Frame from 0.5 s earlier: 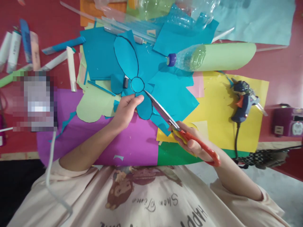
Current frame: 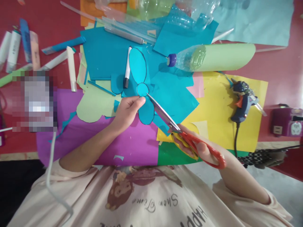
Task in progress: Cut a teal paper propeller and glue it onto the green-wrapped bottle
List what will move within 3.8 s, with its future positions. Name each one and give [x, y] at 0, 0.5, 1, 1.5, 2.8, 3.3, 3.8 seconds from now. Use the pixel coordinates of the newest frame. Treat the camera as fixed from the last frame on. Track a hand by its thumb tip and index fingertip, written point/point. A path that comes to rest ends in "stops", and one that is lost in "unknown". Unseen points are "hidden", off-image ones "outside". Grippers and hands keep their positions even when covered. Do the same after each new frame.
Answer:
teal paper propeller: [143, 90] [145, 95] [145, 94] [146, 93] [147, 96] [148, 103] [147, 103]
red and yellow handled scissors: [176, 128] [176, 128] [175, 127] [177, 127] hidden [173, 127] [171, 124]
left hand: [145, 98]/[130, 110] [149, 105]/[132, 113] [149, 104]/[132, 113] [147, 103]/[132, 112] [145, 100]/[138, 112] [151, 108]/[149, 115] [153, 108]/[149, 117]

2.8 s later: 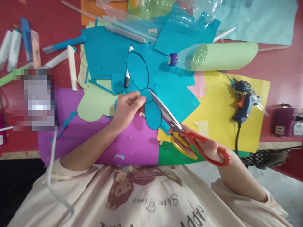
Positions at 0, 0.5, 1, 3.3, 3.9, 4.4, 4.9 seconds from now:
teal paper propeller: [147, 95] [149, 102] stops
red and yellow handled scissors: hidden [174, 126] [172, 123] [180, 125] [179, 123] stops
left hand: [145, 99]/[139, 112] [152, 107]/[149, 115] [154, 107]/[150, 116] [151, 103]/[149, 114] [148, 101]/[150, 110] [148, 101]/[148, 109] [146, 101]/[137, 113]

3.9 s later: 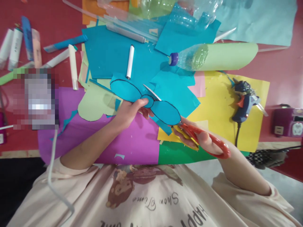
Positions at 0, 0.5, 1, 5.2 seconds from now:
teal paper propeller: [147, 101] [147, 102] [148, 102] [158, 95]
red and yellow handled scissors: [179, 122] [179, 123] [177, 123] [186, 119]
left hand: [149, 100]/[150, 110] [149, 100]/[149, 109] [147, 100]/[138, 112] [159, 151]/[165, 152]
right hand: [206, 136]/[175, 136] [204, 137]/[177, 137] [202, 139]/[168, 132] [221, 130]/[177, 129]

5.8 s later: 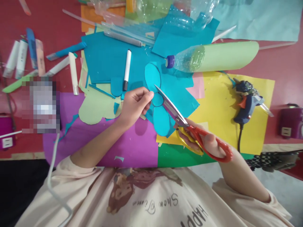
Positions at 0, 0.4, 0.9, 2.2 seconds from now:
teal paper propeller: [157, 100] [159, 102] [160, 105] [161, 105]
left hand: [155, 94]/[147, 105] [156, 95]/[152, 111] [157, 98]/[151, 112] [156, 100]/[152, 112]
right hand: [215, 137]/[175, 134] [217, 140]/[178, 140] [210, 140]/[169, 142] [202, 139]/[166, 134]

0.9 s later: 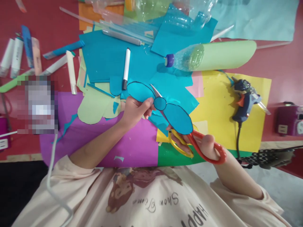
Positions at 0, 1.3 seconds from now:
right hand: [210, 137]/[170, 141] [203, 137]/[166, 133]

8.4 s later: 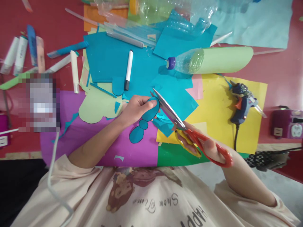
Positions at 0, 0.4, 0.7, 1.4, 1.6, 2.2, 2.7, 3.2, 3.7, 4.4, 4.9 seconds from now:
teal paper propeller: [143, 124] [144, 125] [142, 124] [141, 122] [142, 115] [146, 112] [149, 109] [155, 99] [155, 98] [152, 92] [149, 93]
red and yellow handled scissors: [180, 125] [180, 125] [182, 126] [185, 119] [180, 99] [166, 84] stops
left hand: [164, 101]/[150, 115] [165, 104]/[153, 117] [163, 105]/[153, 117] [158, 102]/[151, 114] [151, 89]/[153, 105] unknown
right hand: [213, 143]/[171, 135] [211, 141]/[170, 135] [213, 141]/[171, 136] [185, 132]/[178, 125] [178, 110]/[180, 101] [162, 98]/[157, 92] [154, 117]/[147, 104] [158, 112]/[155, 89] [157, 113]/[157, 86] [228, 101]/[232, 102] [235, 115]/[242, 114]

